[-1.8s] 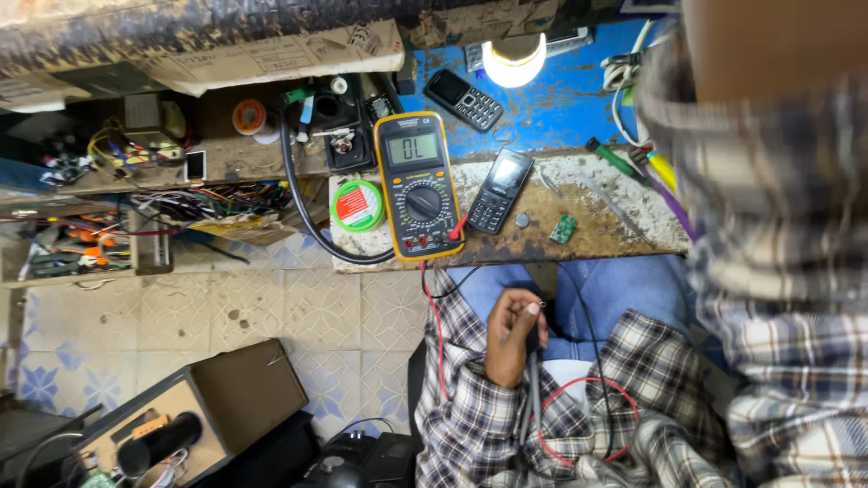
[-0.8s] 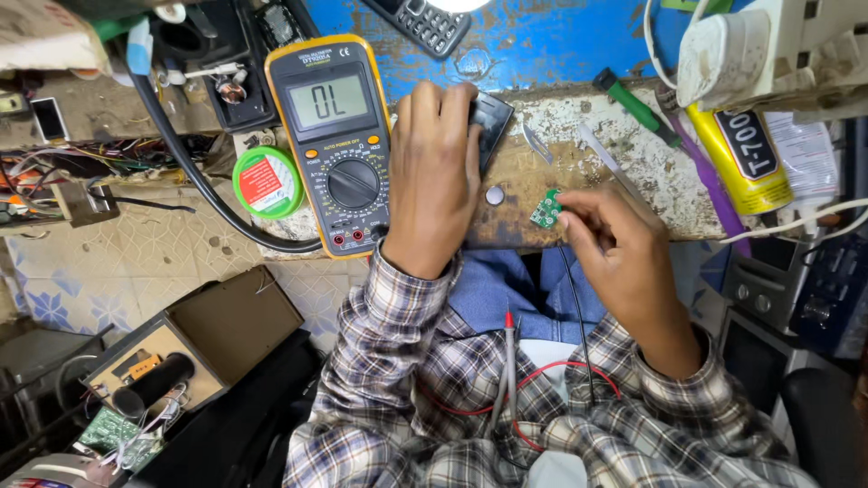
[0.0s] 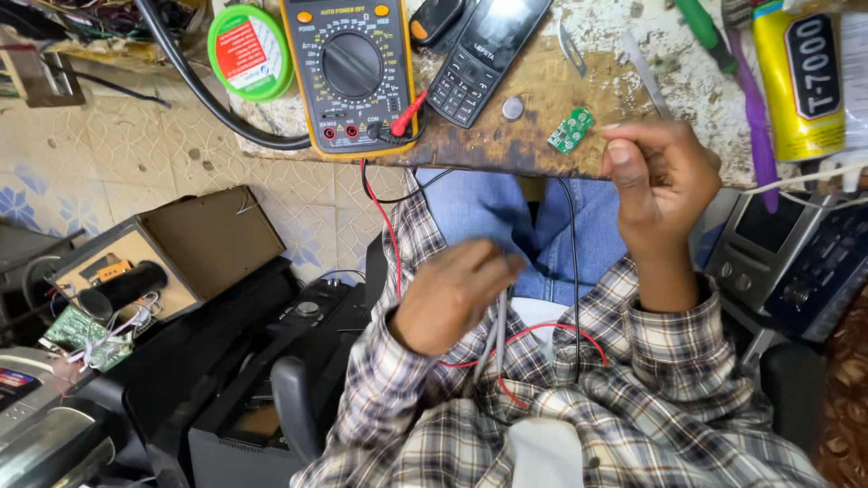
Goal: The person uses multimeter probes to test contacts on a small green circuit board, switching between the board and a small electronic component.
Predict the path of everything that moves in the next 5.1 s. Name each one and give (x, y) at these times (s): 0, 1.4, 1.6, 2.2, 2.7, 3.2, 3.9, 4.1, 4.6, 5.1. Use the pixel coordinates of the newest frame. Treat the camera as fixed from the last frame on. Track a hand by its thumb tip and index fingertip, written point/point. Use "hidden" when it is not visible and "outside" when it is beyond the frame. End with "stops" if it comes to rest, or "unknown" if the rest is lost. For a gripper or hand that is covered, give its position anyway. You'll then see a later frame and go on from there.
grey multimeter probe with red tip and red lead: (502, 325) (439, 253) (425, 243) (504, 217) (512, 215) (512, 214) (511, 213) (506, 211) (486, 226) (492, 233)
grey multimeter probe with black tip and black lead: (487, 346) hidden (599, 322) (639, 163) (651, 172) (644, 176) (657, 176) (655, 177) (663, 186) (655, 207)
small green circuit board: (571, 130) (571, 130) (571, 130) (571, 130) (576, 126) (575, 122) (574, 118) (571, 118) stops
left hand: (508, 278)/(517, 258) (448, 260)/(480, 185) (441, 229)/(462, 176) (557, 148)/(539, 126) (570, 137)/(542, 118) (566, 135)/(543, 121) (565, 141)/(541, 122) (549, 149)/(537, 127) (547, 182)/(535, 148) (562, 171)/(550, 157)
right hand: (620, 139)/(611, 129) (503, 280)/(501, 280) (548, 284)/(558, 269) (605, 118)/(623, 96) (597, 130)/(616, 115) (584, 123)/(592, 115) (592, 125)/(599, 116) (590, 130)/(601, 117) (608, 149)/(623, 131) (592, 173)/(595, 154)

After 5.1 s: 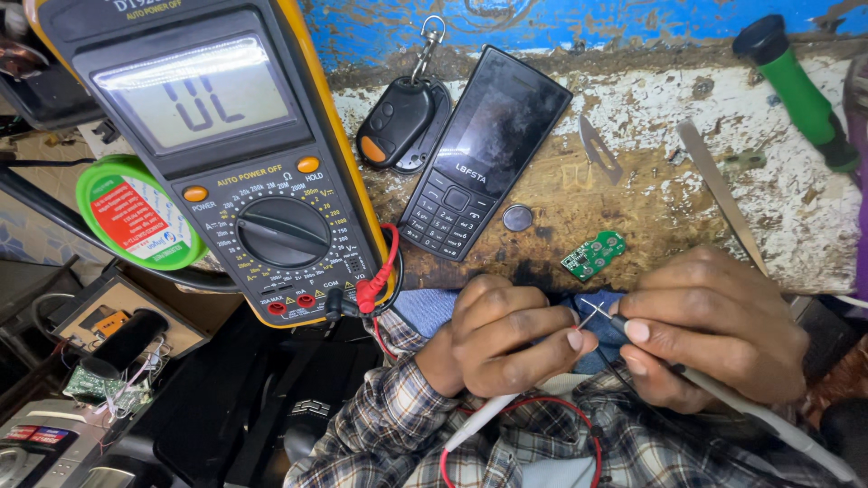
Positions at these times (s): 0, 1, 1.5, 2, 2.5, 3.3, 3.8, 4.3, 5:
grey multimeter probe with black tip and black lead: (719, 390) (749, 385) (717, 368) (708, 372) (708, 368) (712, 364) stops
left hand: (590, 340)/(575, 340) (545, 330)/(556, 313) (566, 323)/(570, 305) (579, 309)/(569, 296) (576, 307)/(566, 297) (575, 309)/(567, 296) (573, 311)/(567, 297) (566, 313)/(568, 298) (565, 314)/(567, 298)
right hand: (633, 355)/(635, 326) (655, 337)/(677, 314) (628, 317)/(644, 291) (623, 317)/(638, 295) (622, 312)/(638, 291) (621, 302)/(634, 284) stops

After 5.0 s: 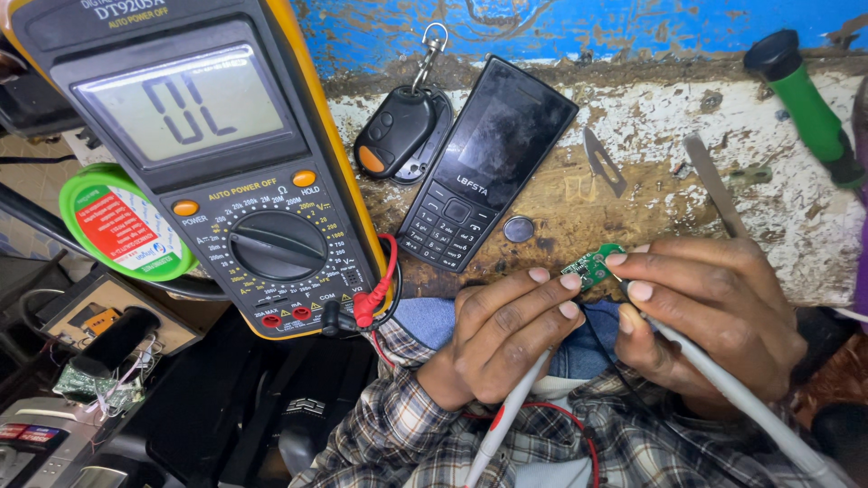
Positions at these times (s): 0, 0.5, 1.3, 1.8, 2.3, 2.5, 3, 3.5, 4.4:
left hand: (567, 325)/(569, 310) (572, 320)/(568, 309) (577, 317)/(570, 306) (573, 318)/(570, 307) (575, 318)/(570, 307) (578, 317)/(570, 306) (577, 320)/(574, 307) (586, 316)/(573, 304) (592, 310)/(580, 301)

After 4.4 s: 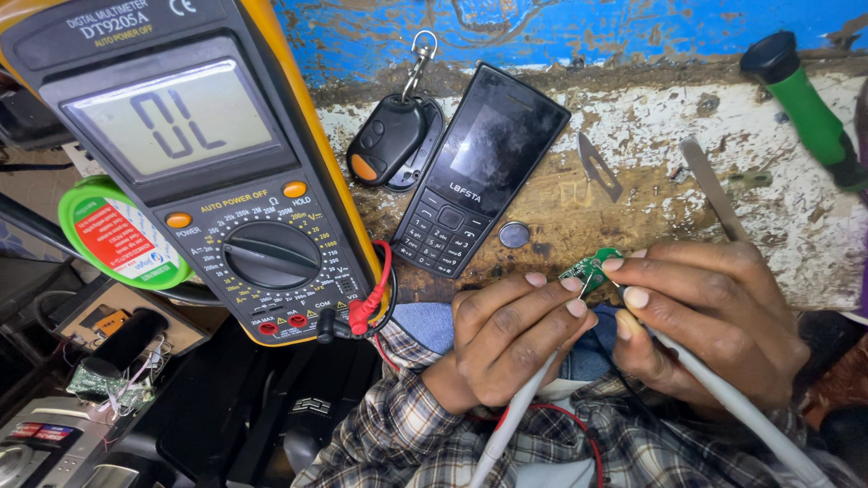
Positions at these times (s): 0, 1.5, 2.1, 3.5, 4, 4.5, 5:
grey multimeter probe with red tip and red lead: (519, 401) (531, 403) (531, 404) (497, 402) (520, 394) stops
left hand: (589, 315)/(576, 306) (582, 314)/(579, 306) (575, 320)/(582, 305) (560, 330)/(542, 323) (592, 304)/(556, 304) (592, 296)/(558, 300) (588, 298)/(560, 297)
right hand: (625, 321)/(638, 296) (624, 323)/(638, 297) (624, 319)/(637, 298) (609, 347)/(604, 318) (611, 336)/(615, 314) (614, 329)/(618, 310) (611, 336)/(614, 312)

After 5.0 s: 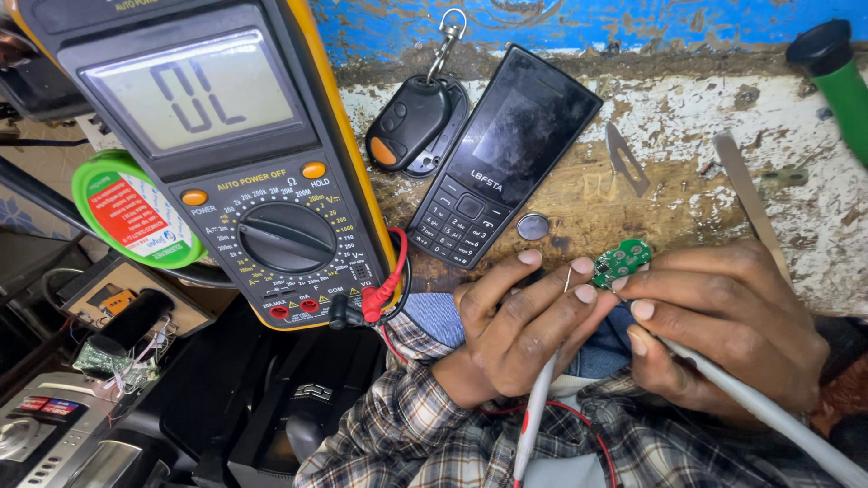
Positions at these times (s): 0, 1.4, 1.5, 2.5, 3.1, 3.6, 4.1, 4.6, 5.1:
grey multimeter probe with red tip and red lead: (538, 389) (538, 391) (538, 391) (514, 400) (510, 393) (521, 393) stops
grey multimeter probe with black tip and black lead: (735, 386) (738, 390) (738, 390) (755, 376) stops
left hand: (609, 293)/(583, 291) (606, 293)/(583, 291) (605, 292)/(583, 291) (562, 424)/(572, 326) (548, 354)/(580, 334) (600, 341)/(585, 319) stops
right hand: (633, 332)/(638, 308) (634, 328)/(637, 310) (634, 329)/(637, 308) (660, 330)/(668, 306) (654, 326)/(659, 298) (650, 323)/(663, 295) stops

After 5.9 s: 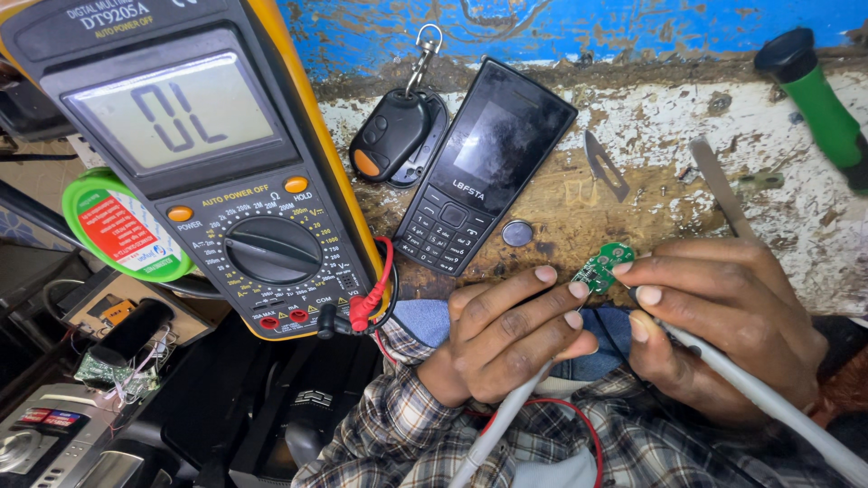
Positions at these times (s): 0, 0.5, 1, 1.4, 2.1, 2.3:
grey multimeter probe with black tip and black lead: (736, 377) (744, 368) (737, 374) (737, 372) (752, 369) (754, 369)

